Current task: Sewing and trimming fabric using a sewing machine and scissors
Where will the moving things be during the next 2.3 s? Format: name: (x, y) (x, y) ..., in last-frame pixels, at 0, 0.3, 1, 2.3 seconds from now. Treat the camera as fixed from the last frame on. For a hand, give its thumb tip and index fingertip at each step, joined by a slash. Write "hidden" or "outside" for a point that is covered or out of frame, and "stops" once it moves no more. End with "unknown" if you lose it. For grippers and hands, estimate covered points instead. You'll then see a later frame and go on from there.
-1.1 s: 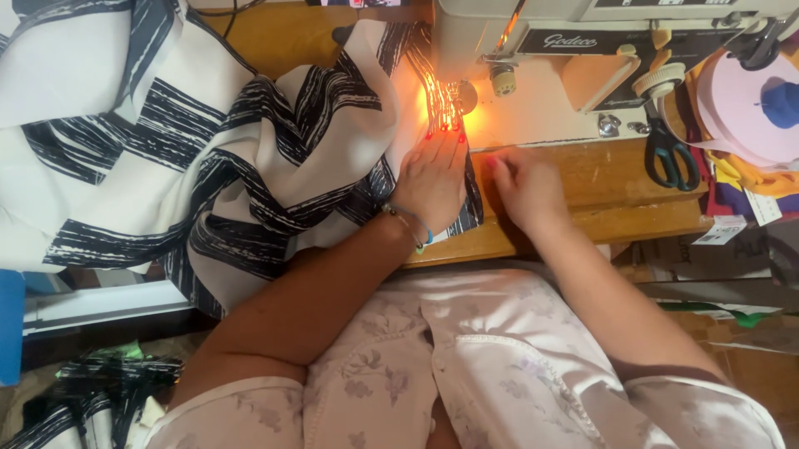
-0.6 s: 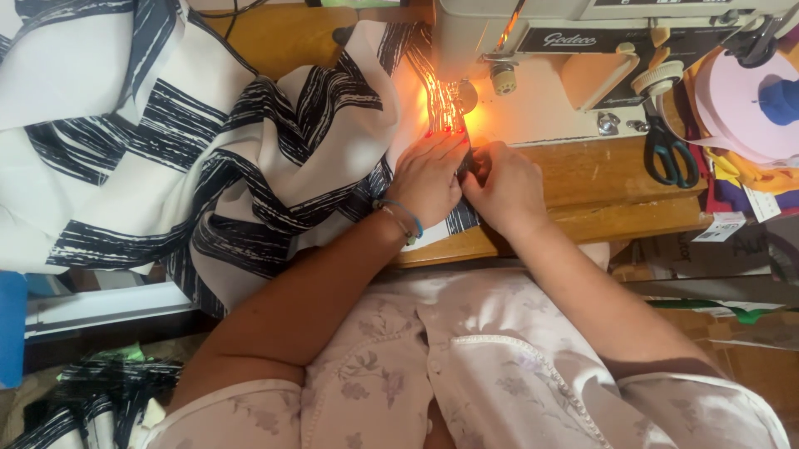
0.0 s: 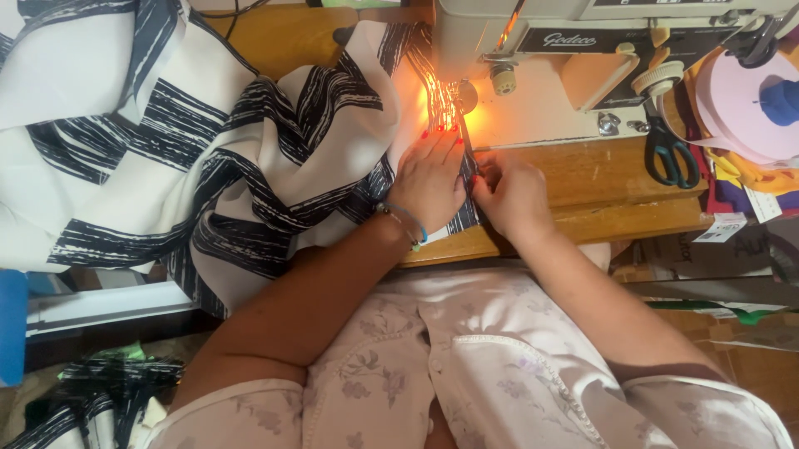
left hand: (461, 179)/(463, 143) (467, 181)/(469, 153) (462, 187)/(467, 156) (463, 198)/(464, 143)
right hand: (477, 182)/(479, 166) (478, 192)/(477, 178) (466, 170)/(477, 162) (483, 178)/(486, 182)

